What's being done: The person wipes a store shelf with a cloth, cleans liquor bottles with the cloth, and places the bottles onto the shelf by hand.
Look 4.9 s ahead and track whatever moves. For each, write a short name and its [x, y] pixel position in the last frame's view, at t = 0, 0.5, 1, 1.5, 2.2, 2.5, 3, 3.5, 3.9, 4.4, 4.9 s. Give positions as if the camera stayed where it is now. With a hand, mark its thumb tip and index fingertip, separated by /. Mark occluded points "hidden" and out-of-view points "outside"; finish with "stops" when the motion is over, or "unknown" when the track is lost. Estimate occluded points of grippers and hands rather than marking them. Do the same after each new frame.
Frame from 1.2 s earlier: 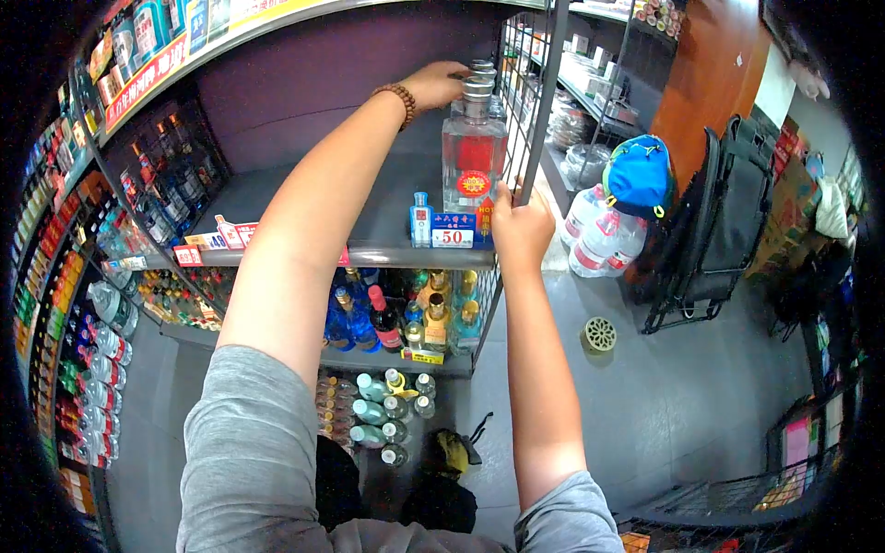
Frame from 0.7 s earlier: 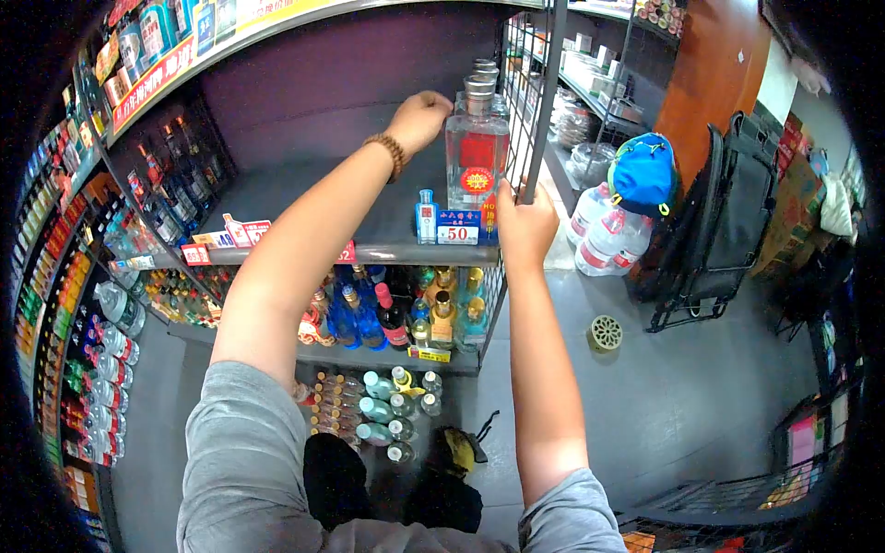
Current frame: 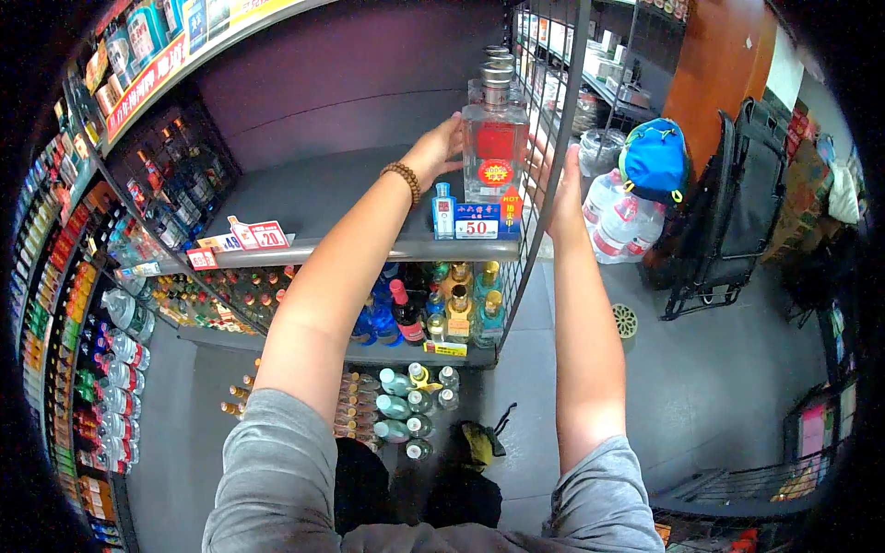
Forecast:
left hand: [455, 111]/[469, 124] [462, 126]/[478, 142] [461, 122]/[476, 143] [454, 101]/[467, 119] [456, 105]/[478, 121] [459, 105]/[483, 129] [461, 106]/[487, 124] [459, 101]/[487, 116] [459, 102]/[487, 112] [475, 97]/[467, 91] [516, 136]/[476, 100]
right hand: [582, 146]/[531, 136] [572, 136]/[524, 135] [567, 134]/[523, 134] [561, 121]/[520, 125] [533, 122]/[518, 119] [528, 126]/[516, 120] [534, 130]/[510, 132] [547, 139]/[531, 144] [542, 141]/[523, 147] [553, 166]/[537, 151] [550, 172]/[536, 152]

